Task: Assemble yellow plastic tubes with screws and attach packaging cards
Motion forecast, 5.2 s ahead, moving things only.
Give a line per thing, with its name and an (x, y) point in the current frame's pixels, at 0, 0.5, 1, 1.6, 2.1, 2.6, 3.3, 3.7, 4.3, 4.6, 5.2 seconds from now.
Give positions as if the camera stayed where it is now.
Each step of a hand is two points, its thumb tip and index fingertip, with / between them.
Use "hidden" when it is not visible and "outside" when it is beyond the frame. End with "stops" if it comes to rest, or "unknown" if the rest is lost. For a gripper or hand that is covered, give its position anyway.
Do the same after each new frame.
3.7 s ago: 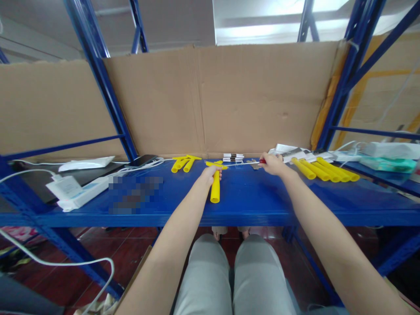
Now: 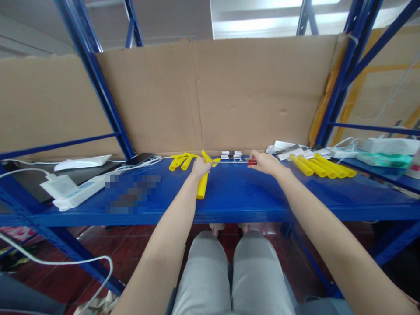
yellow T-shaped plastic scraper handle: (204, 177) (204, 177) (203, 174) (193, 163) stops
red-handled screwdriver: (241, 162) (241, 162) (241, 159) (236, 153) stops
left hand: (210, 165)/(211, 167) (209, 166)/(211, 168) (207, 157)/(208, 160) (202, 148)/(204, 142) stops

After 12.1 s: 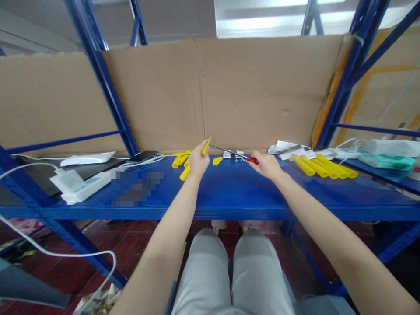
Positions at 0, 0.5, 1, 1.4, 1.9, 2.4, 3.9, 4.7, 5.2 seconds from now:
yellow T-shaped plastic scraper handle: (194, 162) (194, 162) (201, 166) (206, 171) (207, 172) stops
red-handled screwdriver: (239, 155) (239, 155) (245, 159) (250, 167) (252, 168) (252, 167) (256, 167) stops
left hand: (207, 148)/(209, 139) (207, 148)/(208, 139) (212, 159)/(218, 147) (218, 169)/(225, 159) (221, 172)/(224, 159) (221, 173)/(225, 161) (223, 173)/(228, 165) stops
right hand: (247, 160)/(250, 159) (246, 160)/(249, 157) (252, 163)/(253, 161) (256, 169)/(257, 168) (257, 169)/(258, 168) (256, 168)/(256, 165) (248, 160)/(244, 161) (238, 162)/(235, 162) (240, 164)/(240, 163)

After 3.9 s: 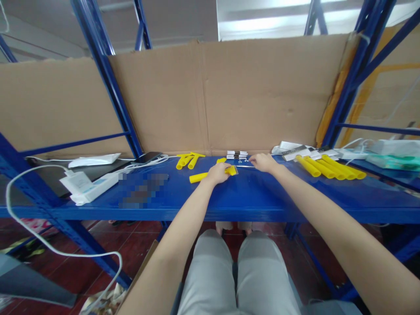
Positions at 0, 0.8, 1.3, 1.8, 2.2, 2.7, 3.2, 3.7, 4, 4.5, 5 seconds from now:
right hand: (252, 161)/(248, 162) (242, 163)/(238, 163) (244, 164)/(244, 163) (245, 163)/(245, 162) (238, 153)/(235, 155) (235, 166)/(234, 169) (236, 167)/(234, 170) (239, 166)/(231, 169) (238, 167)/(230, 170) (238, 167)/(230, 171) (235, 164)/(228, 164)

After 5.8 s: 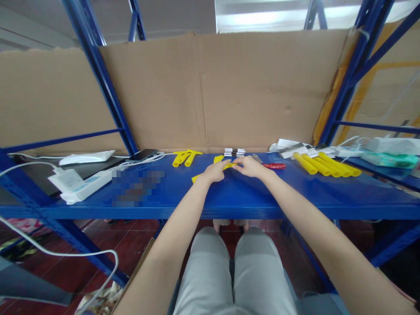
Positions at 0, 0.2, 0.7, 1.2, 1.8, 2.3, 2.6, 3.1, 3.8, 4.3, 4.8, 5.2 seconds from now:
yellow T-shaped plastic scraper handle: (213, 171) (214, 172) (213, 171) (213, 171) (214, 160) (218, 171) (219, 172) (219, 172) (222, 177) stops
left hand: (221, 172)/(231, 160) (221, 171)/(234, 161) (223, 170)/(232, 161) (221, 170)/(231, 162) (220, 153)/(214, 136) (223, 162)/(218, 152) (223, 162)/(221, 153) (225, 164)/(223, 155) (230, 169)/(231, 160) (233, 170)/(234, 162) stops

